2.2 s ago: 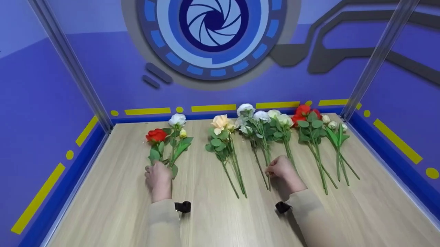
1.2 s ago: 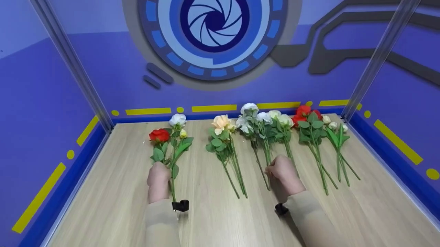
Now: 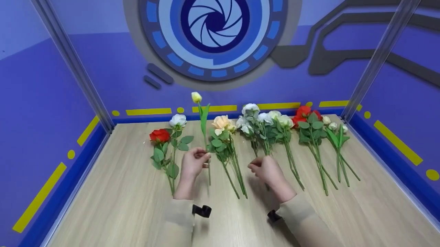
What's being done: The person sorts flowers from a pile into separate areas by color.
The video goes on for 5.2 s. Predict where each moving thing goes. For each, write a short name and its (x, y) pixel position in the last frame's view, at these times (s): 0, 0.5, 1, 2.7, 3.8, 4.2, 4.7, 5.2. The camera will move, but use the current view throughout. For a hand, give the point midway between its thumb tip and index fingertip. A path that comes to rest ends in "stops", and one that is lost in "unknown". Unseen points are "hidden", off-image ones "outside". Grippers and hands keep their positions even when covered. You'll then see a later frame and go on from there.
yellow tulip: (205, 137) (224, 140) (227, 139) (340, 149) stops
red rose: (165, 163) (165, 163) (165, 163) (164, 163) (166, 157) (177, 147) (200, 141) (223, 149)
left hand: (211, 156) (232, 161) (222, 157) (167, 178) (171, 167) (183, 157) (206, 154) (228, 158)
right hand: (251, 168) (231, 177) (240, 170) (340, 171) (333, 151) (302, 147) (260, 158) (231, 178)

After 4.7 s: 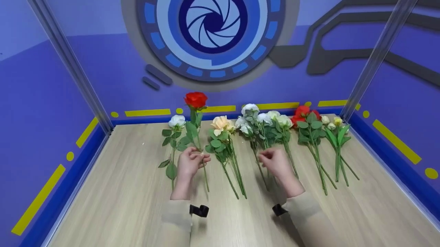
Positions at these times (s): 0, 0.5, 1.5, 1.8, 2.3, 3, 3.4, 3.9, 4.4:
red rose: (199, 142) (222, 150) (256, 139) (283, 138) (312, 138) (319, 147) (320, 148) (319, 149) (318, 151)
left hand: (205, 155) (227, 159) (185, 172) (176, 179) (174, 182) (180, 171) stops
right hand: (259, 158) (230, 178) (261, 159) (283, 152) (311, 156) (323, 167) (323, 166) unknown

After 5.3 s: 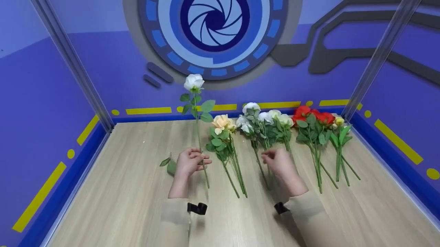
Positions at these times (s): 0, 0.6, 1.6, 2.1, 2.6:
white rose: (199, 132) (226, 136) (259, 142) (260, 144) hidden
left hand: (206, 155) (233, 160) (260, 162) (266, 167) unknown
right hand: (264, 158) (234, 179) (267, 176) (271, 179) unknown

